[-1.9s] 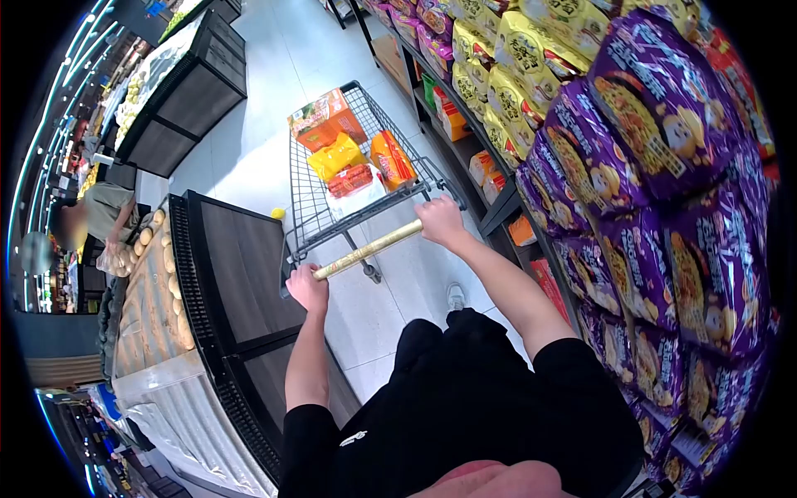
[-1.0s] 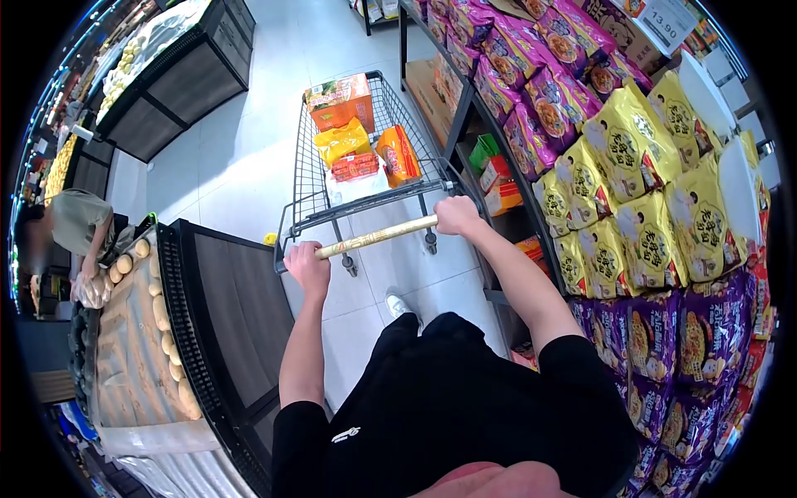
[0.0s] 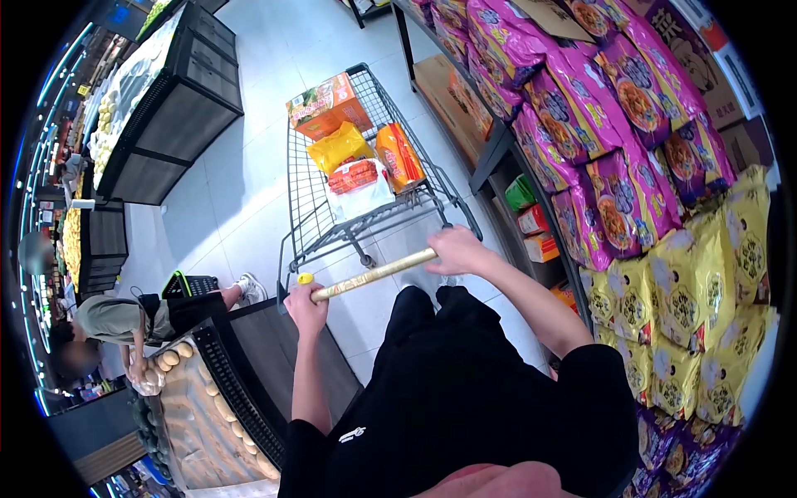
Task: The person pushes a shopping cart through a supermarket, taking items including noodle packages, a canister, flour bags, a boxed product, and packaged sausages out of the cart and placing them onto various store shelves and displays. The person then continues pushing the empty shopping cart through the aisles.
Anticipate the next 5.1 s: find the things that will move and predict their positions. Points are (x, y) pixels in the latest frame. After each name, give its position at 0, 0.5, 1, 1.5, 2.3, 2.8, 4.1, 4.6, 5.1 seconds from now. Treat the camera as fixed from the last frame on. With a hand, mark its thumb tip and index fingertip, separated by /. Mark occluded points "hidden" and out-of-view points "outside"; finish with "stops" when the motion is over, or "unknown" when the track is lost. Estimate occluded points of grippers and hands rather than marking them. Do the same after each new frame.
wire shopping cart: (359, 181) (353, 179) (343, 164) (336, 168) (358, 183) (370, 184) (370, 184) (370, 191) (351, 168)
orange noodle package: (400, 157) (400, 157) (425, 178) (429, 172) (458, 111) (485, 238) (533, 283) hidden hidden
left hand: (321, 296)/(320, 290) (373, 241)/(370, 229) (360, 248)/(354, 244) (352, 240)/(347, 234) (349, 239)/(352, 232) (439, 274)/(453, 272) (447, 286)/(454, 287) (335, 296)/(325, 288) (312, 257)/(305, 259)
right hand: (433, 266)/(439, 247) (394, 154)/(398, 157) (388, 158)/(402, 152) (391, 146)/(390, 149) (416, 66)/(419, 81) (518, 262)/(519, 265) (560, 286)/(559, 287) (449, 252)/(437, 236) (436, 200)/(435, 195)

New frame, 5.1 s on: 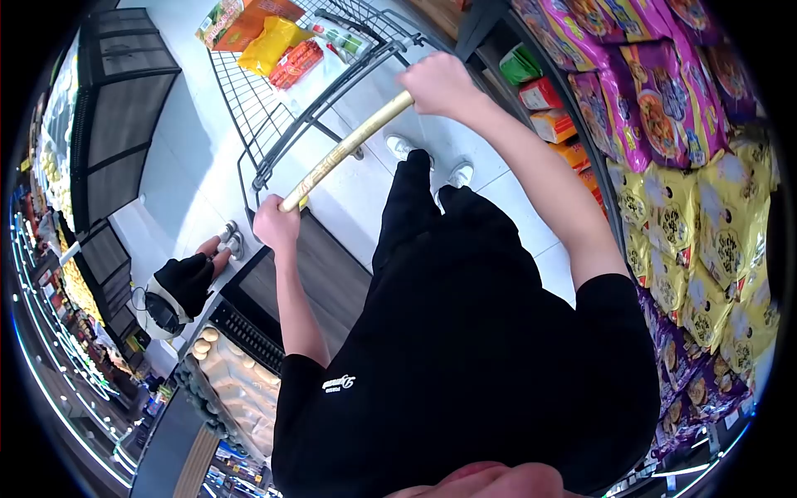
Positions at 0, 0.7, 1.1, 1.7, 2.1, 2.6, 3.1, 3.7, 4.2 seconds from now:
wire shopping cart: (305, 81) (257, 38) (231, 12) outside outside outside outside hidden hidden
left hand: (290, 201)/(284, 207) (225, 121)/(219, 127) (195, 85)/(192, 91) (172, 52)/(168, 55) (160, 33)/(157, 36) (145, 16)/(143, 17) (137, 1)/(135, 3) outside unknown
right hand: (423, 95)/(420, 89) (334, 5)/(332, 4) outside outside outside outside unknown

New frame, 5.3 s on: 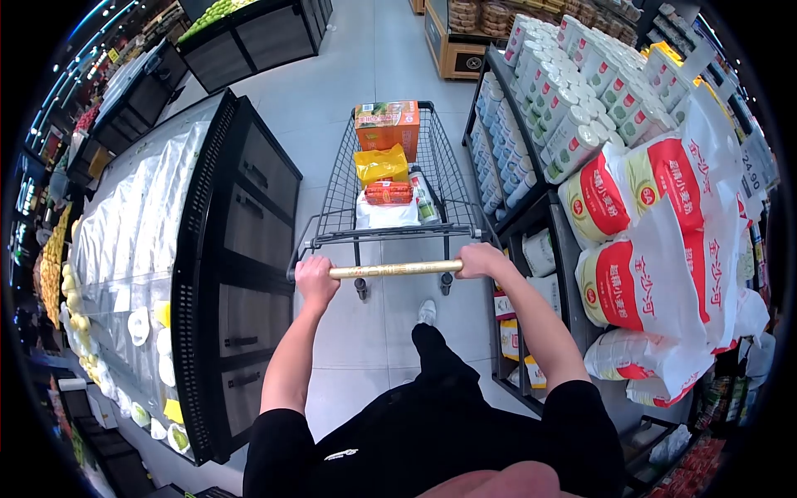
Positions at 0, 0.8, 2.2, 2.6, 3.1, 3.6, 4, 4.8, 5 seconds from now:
wire shopping cart: (390, 189) (389, 98) (376, 52) (386, 68) (385, 88) (385, 73) (389, 53) (387, 41) (390, 40)
white and green noodle canister: (423, 198) (423, 198) (423, 198) (411, 111) (410, 116) (414, 97) (413, 56) (464, 29) (487, 34)
left hand: (331, 266)/(329, 271) (333, 168)/(329, 171) (376, 90)/(374, 90) (393, 90)/(390, 91) (391, 90)/(380, 91) (389, 86)/(381, 87) (384, 77)/(379, 86) (375, 65)/(372, 69) (383, 64)/(381, 67)
right hand: (462, 276)/(461, 267) (429, 157)/(442, 163) (411, 86)/(414, 87) (411, 111)/(416, 112) (404, 121)/(415, 115) (410, 103)/(422, 96) (406, 61)/(420, 54) (453, 27)/(471, 24) (476, 31)/(493, 28)

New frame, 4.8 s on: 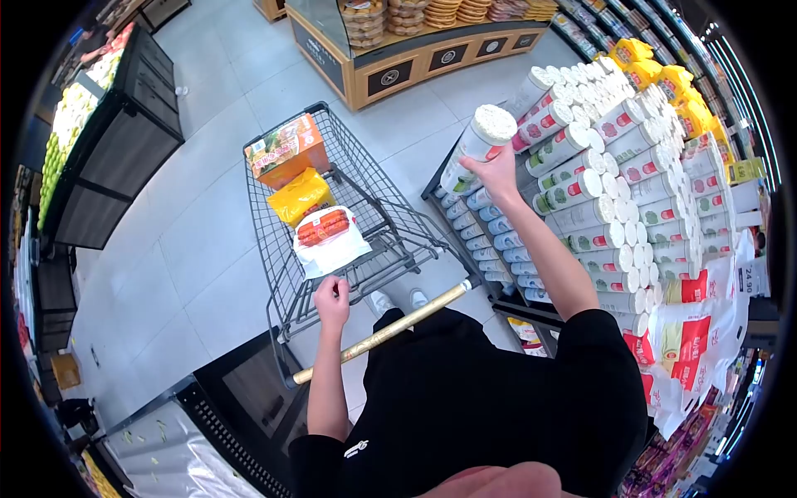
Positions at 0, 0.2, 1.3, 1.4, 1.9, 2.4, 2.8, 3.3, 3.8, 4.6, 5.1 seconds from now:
wire shopping cart: (339, 230) (343, 225) (460, 175) (460, 175) (460, 175) (431, 161) (359, 175) (305, 201) (288, 201) (383, 102) (425, 67)
white and green noodle canister: (477, 149) (520, 153) (558, 170) (557, 170) (556, 173) (559, 160) stops
left hand: (342, 281)/(343, 289) (354, 271)/(352, 274) (513, 177)/(519, 165) (535, 178)/(541, 162) (547, 190)/(551, 169) (478, 182)/(479, 169) (341, 296)/(343, 297) (320, 294)/(321, 306) (288, 265)/(287, 276) (313, 155)/(311, 162) (350, 95)/(348, 101)
right hand: (462, 159)/(487, 129) (506, 156)/(529, 136) (545, 171)/(569, 169) (546, 171)/(569, 168) (534, 225)/(536, 212) (464, 257)/(458, 237) (424, 253)/(427, 243) (403, 267)/(415, 265) (380, 270)/(388, 272) (393, 193)/(399, 202) (417, 137)/(420, 146)

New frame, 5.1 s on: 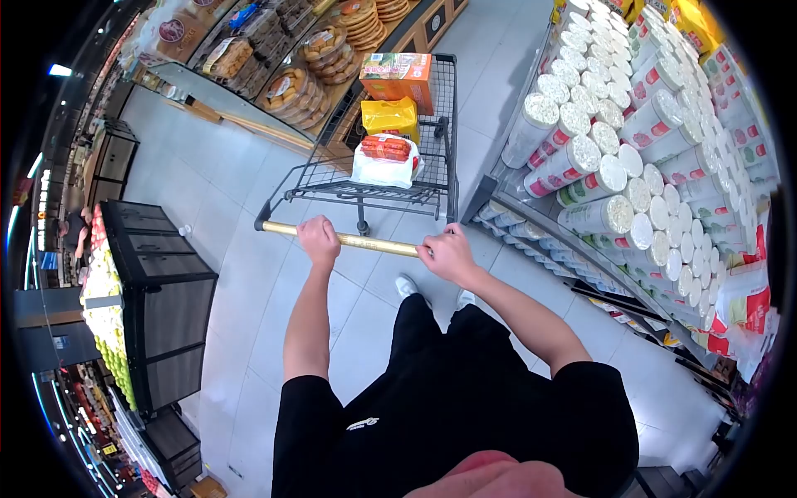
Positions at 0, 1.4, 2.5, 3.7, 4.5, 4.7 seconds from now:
wire shopping cart: (386, 152) (431, 30) (455, 3) (462, 12) (479, 10) (479, 10)
yellow noodle package: (390, 118) (390, 118) (390, 118) outside outside outside
left hand: (326, 222)/(328, 228) (394, 60)/(381, 67) (436, 12)/(436, 15) (447, 6)/(447, 8) outside outside
right hand: (420, 249)/(427, 252) (437, 71)/(443, 80) (463, 11)/(466, 13) outside/(482, 2) outside outside

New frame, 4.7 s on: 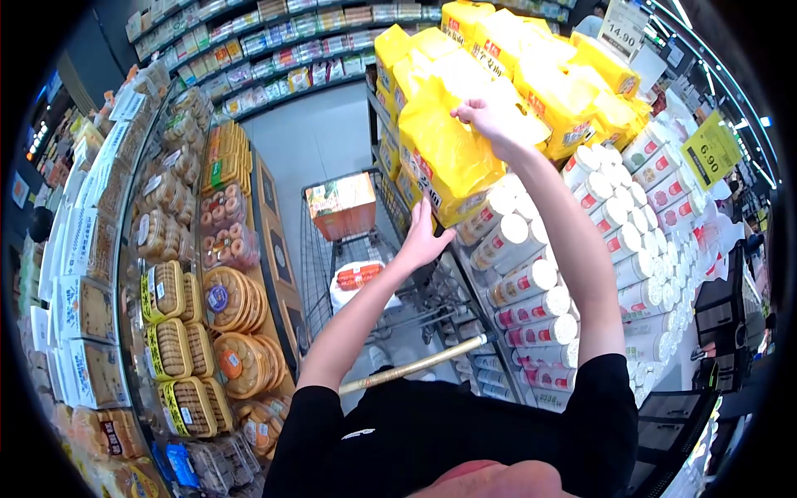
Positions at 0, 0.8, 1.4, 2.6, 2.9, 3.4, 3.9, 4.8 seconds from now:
wire shopping cart: (374, 280) (374, 280) (376, 283) (374, 331) (367, 355) (382, 394) (410, 449) outside
left hand: (452, 232)/(424, 187) (458, 184)/(435, 152) (426, 199)/(426, 185) (354, 428)/(344, 426) (355, 452)/(346, 449) (377, 494)/(366, 490) outside outside
right hand: (454, 113)/(452, 119) (459, 188)/(455, 182) (444, 364)/(445, 358) (437, 419)/(439, 412) (440, 438)/(439, 431) (454, 471)/(454, 467) outside outside

